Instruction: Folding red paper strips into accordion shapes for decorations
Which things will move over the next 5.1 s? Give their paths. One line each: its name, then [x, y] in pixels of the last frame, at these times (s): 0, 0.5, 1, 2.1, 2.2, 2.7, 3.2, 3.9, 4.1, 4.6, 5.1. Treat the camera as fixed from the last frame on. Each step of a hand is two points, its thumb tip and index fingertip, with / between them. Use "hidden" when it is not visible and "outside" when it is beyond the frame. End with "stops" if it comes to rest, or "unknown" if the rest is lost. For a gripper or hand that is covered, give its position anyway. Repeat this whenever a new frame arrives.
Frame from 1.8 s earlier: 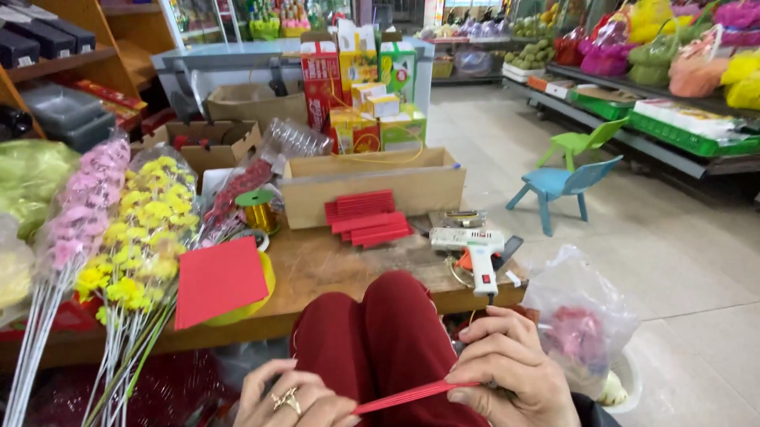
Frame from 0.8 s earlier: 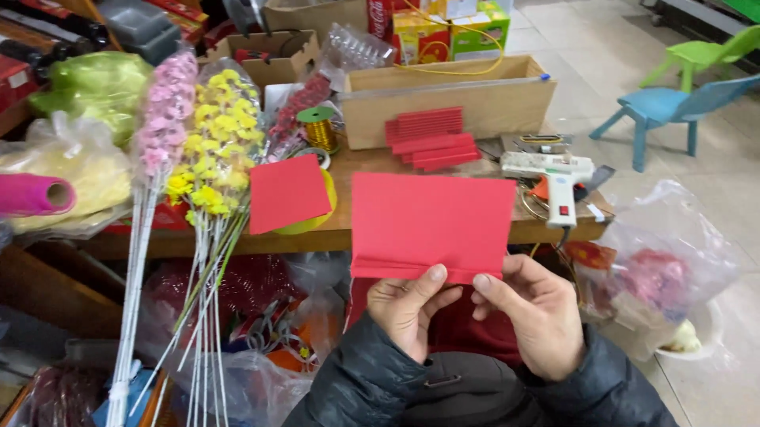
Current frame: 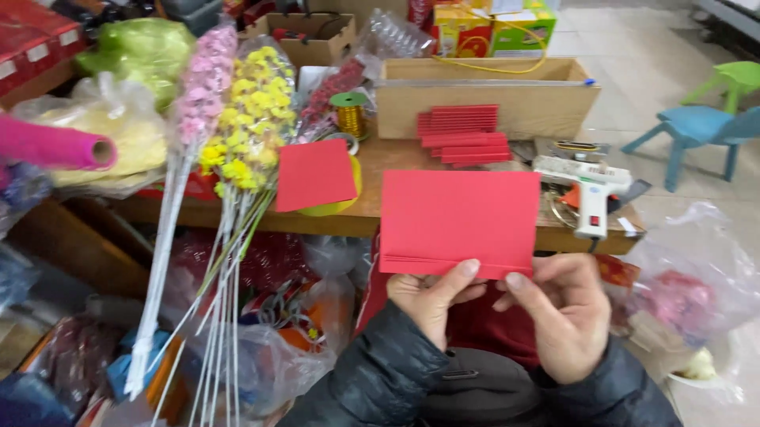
partly pleated red paper sheet: [458, 225] [469, 235] [468, 248] [489, 255] [487, 262] [488, 295] [484, 310] [482, 314] [479, 311] [483, 322] [487, 321]
left hand: [472, 263]/[458, 244] [496, 288]/[481, 258] [502, 305]/[488, 271] [513, 342]/[511, 278] [516, 316]/[520, 291] [466, 302]/[458, 281] [453, 310]/[449, 287] [472, 325]/[468, 299] [459, 320]/[461, 296] [480, 326]/[484, 314] [492, 332]/[493, 314]
right hand: [515, 281]/[538, 281] [510, 305]/[519, 271] [517, 318]/[528, 289] [536, 308]/[539, 304] [533, 313]/[533, 309] [546, 313]/[557, 296] [543, 310]/[543, 301] [513, 328]/[516, 312] [513, 323]/[518, 311] [489, 340]/[491, 317] [499, 336]/[500, 322]

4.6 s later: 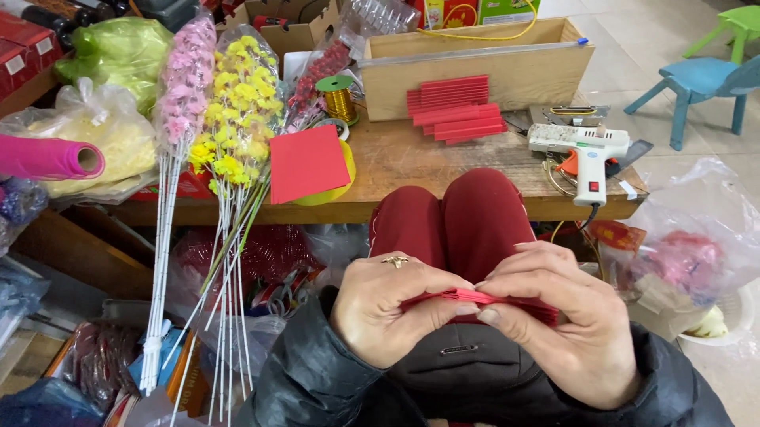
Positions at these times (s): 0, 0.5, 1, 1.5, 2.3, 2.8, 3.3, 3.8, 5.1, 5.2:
partly pleated red paper sheet: [475, 299] [479, 298] [481, 303] [482, 305] [482, 280] [433, 213] [481, 215] [480, 214] [473, 230] [472, 233]
left hand: [470, 304]/[474, 291] [483, 308]/[482, 290] [480, 303]/[478, 297] [483, 302]/[479, 301] [463, 288]/[454, 263] [401, 235]/[391, 224] [445, 253]/[435, 234] [444, 258]/[417, 222] [439, 265]/[432, 237] [450, 276]/[436, 242]
right hand: [483, 317]/[484, 293] [492, 312]/[493, 297] [485, 316]/[489, 305] [480, 314]/[486, 306] [524, 295]/[533, 293] [532, 289]/[529, 274] [515, 263]/[517, 240] [543, 254]/[556, 241] [531, 265]/[549, 266] [530, 268]/[546, 269]

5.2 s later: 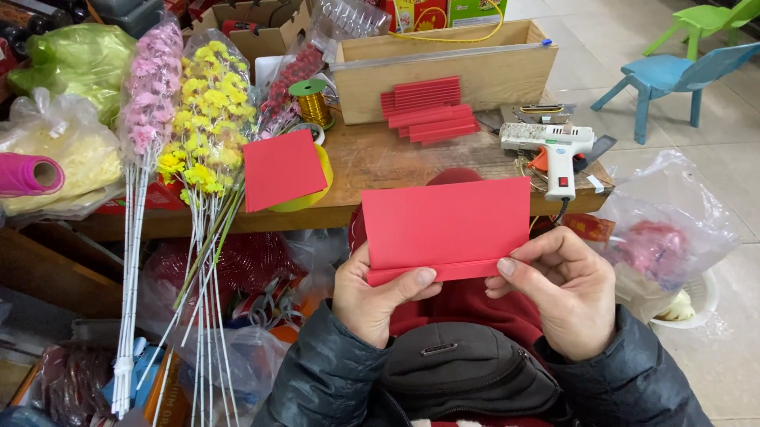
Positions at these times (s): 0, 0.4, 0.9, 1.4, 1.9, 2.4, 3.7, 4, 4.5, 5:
partly pleated red paper sheet: [446, 231] [435, 231] [424, 236] [421, 246] [418, 255] [412, 259] [452, 269] [450, 281] [446, 292] [444, 297]
left hand: [427, 274]/[413, 241] [446, 272]/[438, 244] [451, 274]/[441, 254] [459, 285]/[454, 254] [463, 293]/[443, 249] [466, 299]/[461, 270] [424, 275]/[415, 272] [431, 280]/[421, 279] [422, 304]/[409, 250] [415, 294]/[399, 273]
right hand: [503, 263]/[518, 262] [490, 270]/[503, 269] [480, 288]/[489, 256] [486, 296]/[489, 265] [490, 300]/[497, 280] [494, 301]/[504, 285] [512, 279]/[523, 266] [485, 288]/[487, 274] [492, 284]/[490, 266] [491, 294]/[490, 271]

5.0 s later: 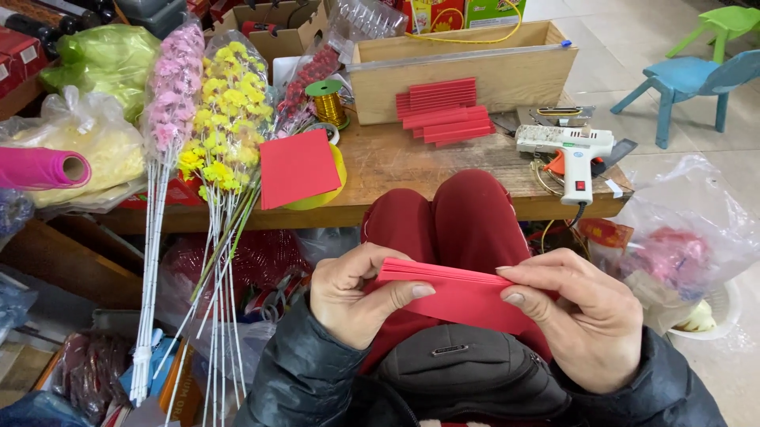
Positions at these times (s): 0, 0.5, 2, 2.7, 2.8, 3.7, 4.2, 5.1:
partly pleated red paper sheet: [458, 295] [459, 297] [461, 312] [461, 304] [467, 306] [462, 297] [453, 278] [480, 267]
left hand: [429, 292]/[413, 270] [429, 287]/[414, 276] [473, 319]/[467, 305] [474, 309]/[472, 298] [478, 313]/[476, 301] [450, 287]/[442, 285] [427, 287]/[417, 262] [428, 269]/[417, 270]
right hand: [506, 294]/[505, 271] [500, 300]/[498, 282] [489, 312]/[480, 302] [485, 310]/[476, 290] [487, 310]/[481, 296] [481, 302]/[482, 292] [534, 279]/[536, 276] [507, 277]/[517, 234]

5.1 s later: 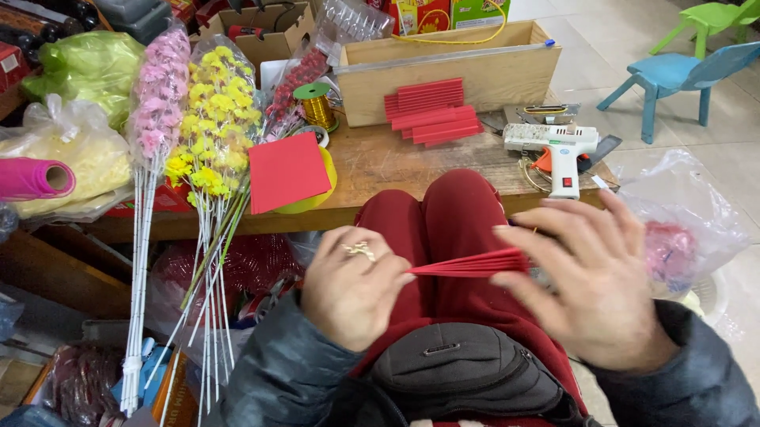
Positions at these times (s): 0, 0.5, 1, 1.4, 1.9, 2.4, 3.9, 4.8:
partly pleated red paper sheet: [465, 266] [474, 275] [411, 209] [413, 224] [413, 231] [446, 231] [427, 250] [418, 252]
left hand: [414, 270]/[403, 271] [420, 280]/[412, 282] [446, 259]/[439, 252] [426, 253]/[423, 246] [443, 262]/[450, 257] [426, 258]/[434, 255] [453, 285]/[453, 267] [460, 293]/[461, 285]
right hand: [492, 274]/[501, 232] [541, 267]/[537, 265] [465, 272]/[462, 250] [473, 269]/[487, 250] [476, 282]/[481, 255] [502, 267]/[524, 221] [484, 294]/[486, 260] [479, 302]/[486, 274]

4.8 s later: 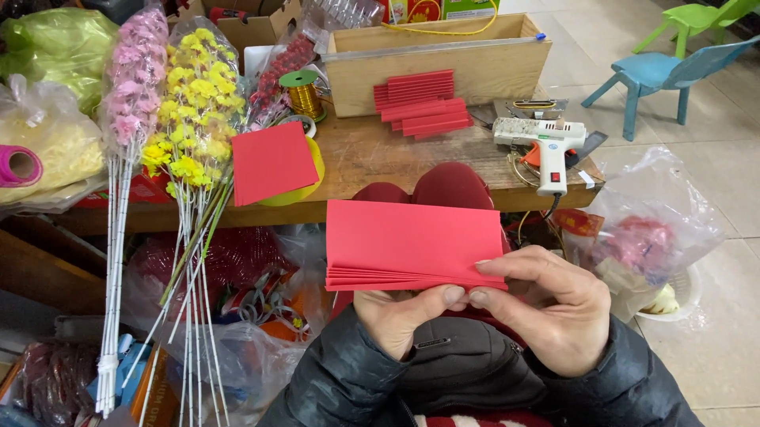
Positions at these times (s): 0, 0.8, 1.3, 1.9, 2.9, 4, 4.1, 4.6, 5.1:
partly pleated red paper sheet: [414, 246] [406, 262] [406, 260] [420, 236] [430, 275] [416, 289] [414, 289] [424, 294] [421, 288]
left hand: [457, 287]/[458, 279] [454, 291]/[452, 270] [452, 288]/[447, 263] [417, 283]/[294, 207] [396, 287]/[388, 255] [402, 275]/[391, 267] [400, 277]/[389, 269] [426, 289]/[418, 277] [439, 295]/[436, 275]
right hand: [475, 296]/[482, 268] [471, 298]/[476, 274] [472, 295]/[477, 275] [485, 264]/[490, 255] [503, 268]/[507, 258] [466, 294]/[466, 291] [466, 293]/[467, 292] [459, 297]/[457, 288] [452, 295]/[449, 281]

